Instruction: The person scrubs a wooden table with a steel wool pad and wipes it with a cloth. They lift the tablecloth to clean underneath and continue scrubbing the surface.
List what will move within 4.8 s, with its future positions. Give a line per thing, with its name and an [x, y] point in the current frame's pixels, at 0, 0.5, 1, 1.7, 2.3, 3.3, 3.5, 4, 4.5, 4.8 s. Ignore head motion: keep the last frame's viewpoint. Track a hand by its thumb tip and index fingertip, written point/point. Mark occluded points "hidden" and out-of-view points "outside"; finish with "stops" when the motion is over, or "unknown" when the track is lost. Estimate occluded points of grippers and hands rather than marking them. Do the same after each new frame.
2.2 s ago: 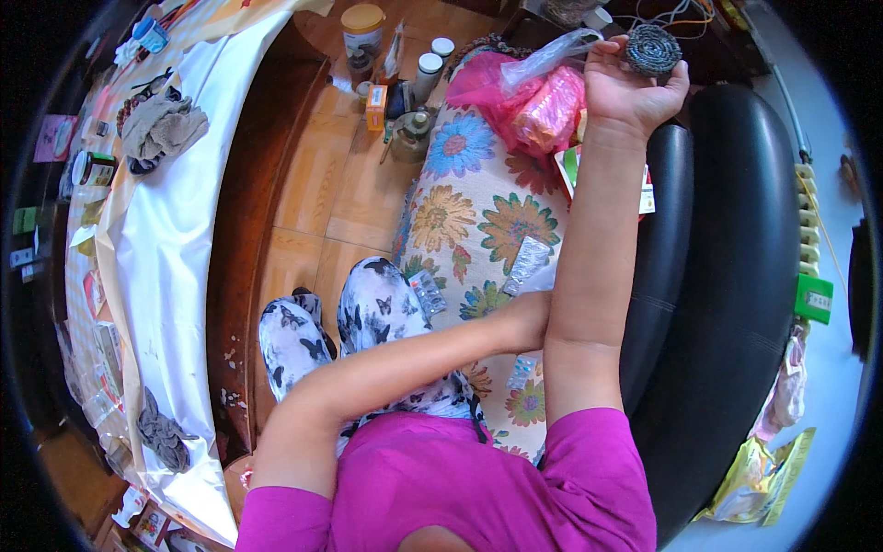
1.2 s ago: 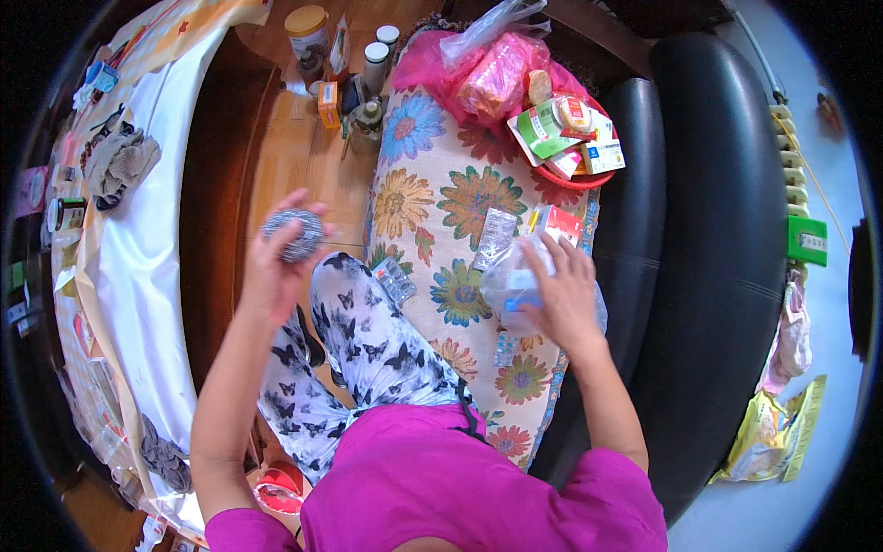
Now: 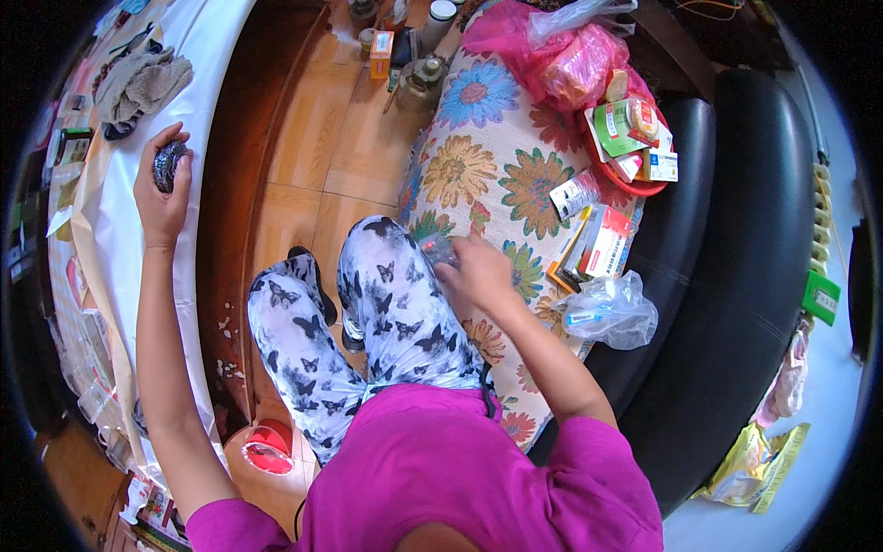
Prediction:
steel wool pad: [168, 164] [213, 154] [329, 76] [290, 72] [269, 103] [289, 52] [317, 10] hidden hidden hidden
left hand: [183, 156]/[179, 128] [230, 147]/[225, 111] [224, 100]/[215, 36] [200, 109]/[207, 66] [203, 116]/[201, 76] [204, 118]/[205, 90] stops
right hand: [438, 272]/[459, 253] [389, 229]/[394, 162] [320, 86]/[343, 61] [282, 84]/[282, 68] [276, 107]/[272, 94] [292, 53]/[297, 41] [315, 15]/[324, 4] [296, 19]/[304, 11] [271, 53]/[269, 46] [239, 114]/[244, 102]

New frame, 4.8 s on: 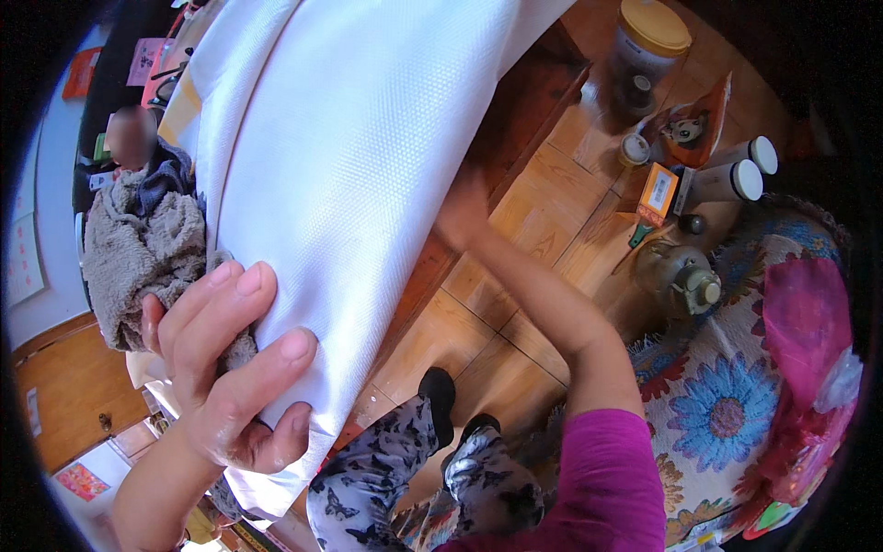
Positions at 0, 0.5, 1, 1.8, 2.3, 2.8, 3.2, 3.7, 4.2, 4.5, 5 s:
steel wool pad: hidden hidden [501, 102] hidden hidden [460, 201] [518, 154] [484, 201] [437, 271] [477, 209] [471, 223]
left hand: [295, 410]/[286, 336] [295, 404]/[293, 336] [293, 403]/[293, 332] [286, 399]/[287, 328] [288, 393]/[297, 321] [284, 393]/[285, 318] [276, 388]/[287, 313] [286, 391]/[290, 313] [286, 390]/[291, 309] [285, 389]/[290, 312] [286, 386]/[294, 306]
right hand: [423, 184]/[435, 163] [481, 110]/[490, 97] [514, 105]/[518, 88] [411, 177]/[407, 151] [425, 180]/[429, 165] [459, 203]/[459, 185] [524, 166]/[516, 145] [495, 204]/[485, 184] [445, 274]/[438, 261] [485, 216]/[484, 201] [446, 267]/[444, 249]

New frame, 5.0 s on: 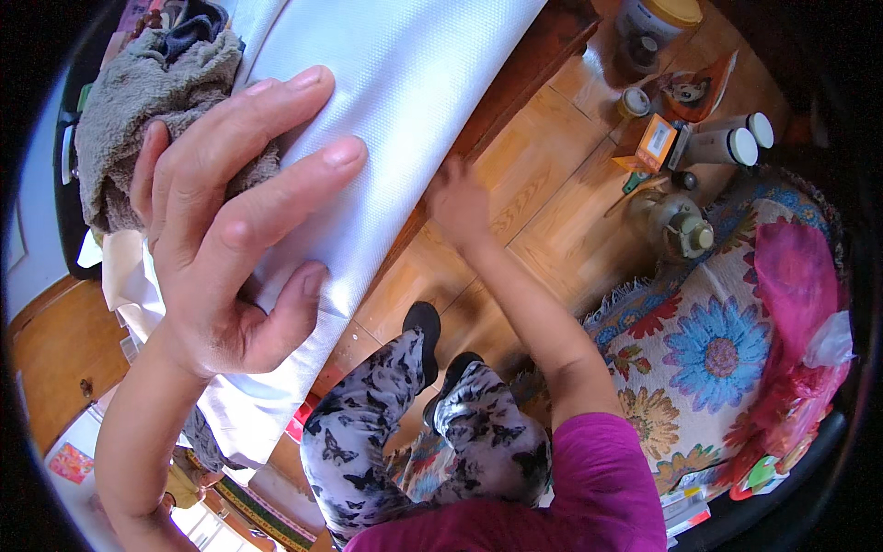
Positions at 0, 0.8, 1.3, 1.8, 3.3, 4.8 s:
steel wool pad: [469, 151] [458, 173] hidden hidden hidden [452, 164]
left hand: [293, 267]/[322, 157] [299, 262]/[329, 150] [292, 261]/[328, 150] [281, 255]/[320, 148] [290, 260]/[313, 152] [274, 250]/[314, 148]
right hand: [440, 194]/[438, 176] [460, 166]/[464, 147] [430, 211]/[425, 192] [386, 248]/[385, 238] [423, 107]/[435, 105] [473, 158]/[465, 142]

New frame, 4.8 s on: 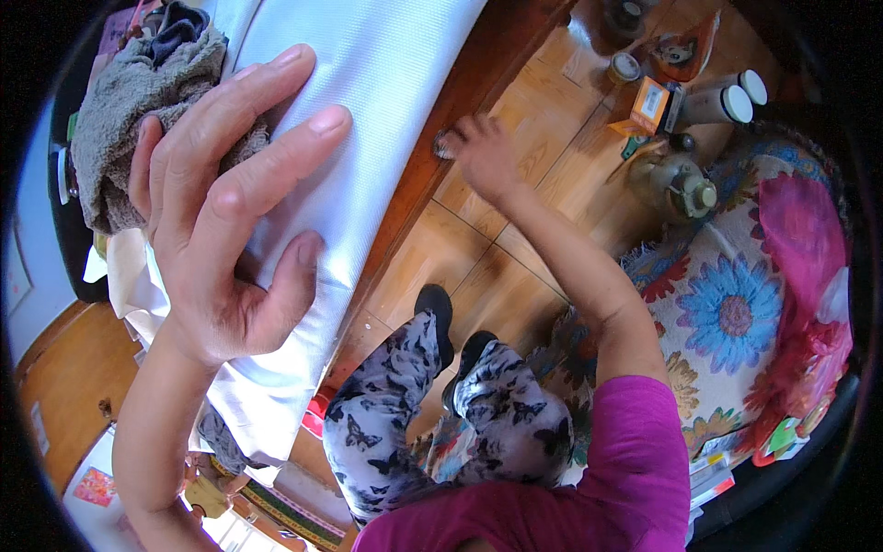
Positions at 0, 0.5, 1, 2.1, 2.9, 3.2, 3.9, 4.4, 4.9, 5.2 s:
steel wool pad: [447, 144] [482, 76] [546, 5] outside outside [454, 64] [435, 85] [422, 101] [413, 95] [413, 95]
left hand: [275, 230]/[307, 125] [278, 249]/[293, 136] [291, 265]/[303, 160] [294, 276]/[286, 175] [293, 271]/[301, 188] [301, 263]/[312, 182] [293, 286]/[289, 188] [291, 243]/[312, 152] [284, 199]/[311, 119] [494, 174]/[491, 128]
right hand: [467, 135]/[458, 121] [494, 80]/[493, 61] [539, 9]/outside [544, 4]/outside outside [449, 61]/[453, 47] [481, 33]/[482, 27] [416, 111]/[405, 95] [613, 148]/[618, 130] [711, 159]/[708, 152]

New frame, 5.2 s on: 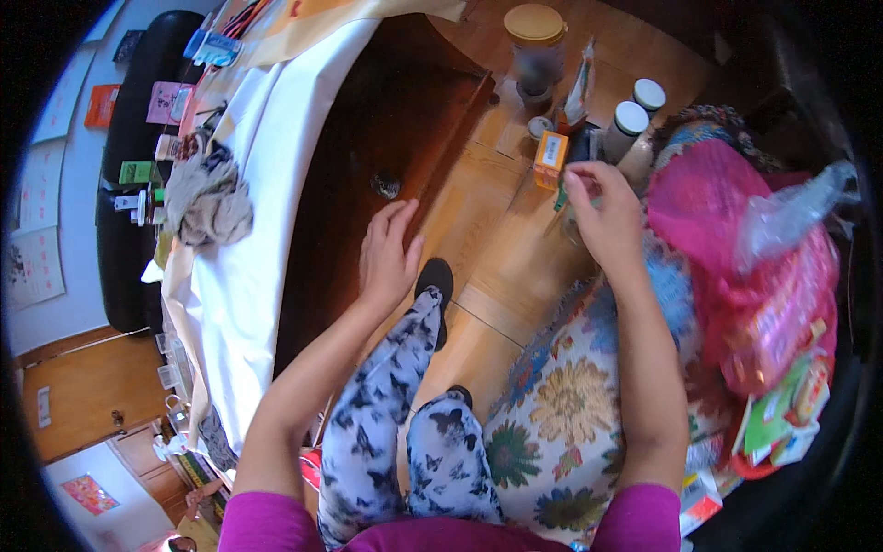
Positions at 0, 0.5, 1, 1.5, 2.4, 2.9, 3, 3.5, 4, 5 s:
steel wool pad: [385, 185] [398, 158] [425, 126] [455, 94] [456, 87] [472, 75] [482, 75] [477, 71] [473, 70] [471, 62]
left hand: [415, 236]/[406, 204] [403, 153]/[386, 144] [407, 83]/[396, 79] [459, 98]/[452, 85] [462, 91]/[451, 85] [486, 79]/[474, 69] [492, 82]/[479, 70] [471, 80]/[478, 70] [469, 81]/[478, 69] [477, 73]/[480, 64]
right hand: [572, 178]/[574, 174] [597, 212]/[594, 202] [604, 214]/[591, 204] [588, 223]/[584, 202] [577, 220]/[570, 204] [582, 210]/[578, 195] [584, 210]/[582, 193] [586, 208]/[584, 192] [595, 200]/[587, 193] [586, 206]/[584, 190]

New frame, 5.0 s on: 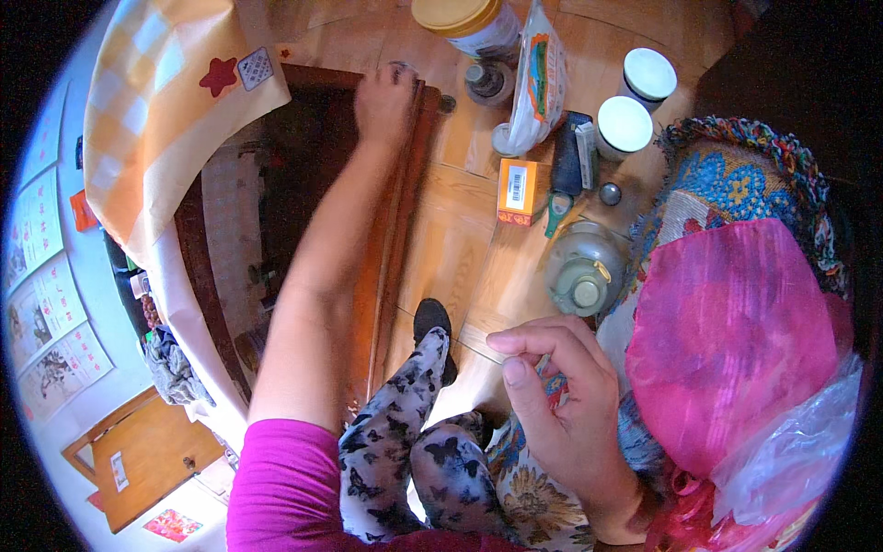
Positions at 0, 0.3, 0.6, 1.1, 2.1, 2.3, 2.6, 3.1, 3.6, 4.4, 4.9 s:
steel wool pad: [397, 72] [405, 82] [403, 98] [435, 101] [453, 101] [387, 73] [404, 78] [408, 79] [391, 76] [421, 141] [435, 139]
left hand: [407, 85]/[409, 71] [406, 82]/[413, 67] [400, 117]/[402, 103] [430, 134]/[435, 120] [447, 97]/[446, 86] [402, 86]/[404, 71] [392, 85]/[398, 71] [406, 88]/[406, 74] [391, 85]/[394, 71] [421, 155]/[431, 139] [438, 154]/[437, 146]

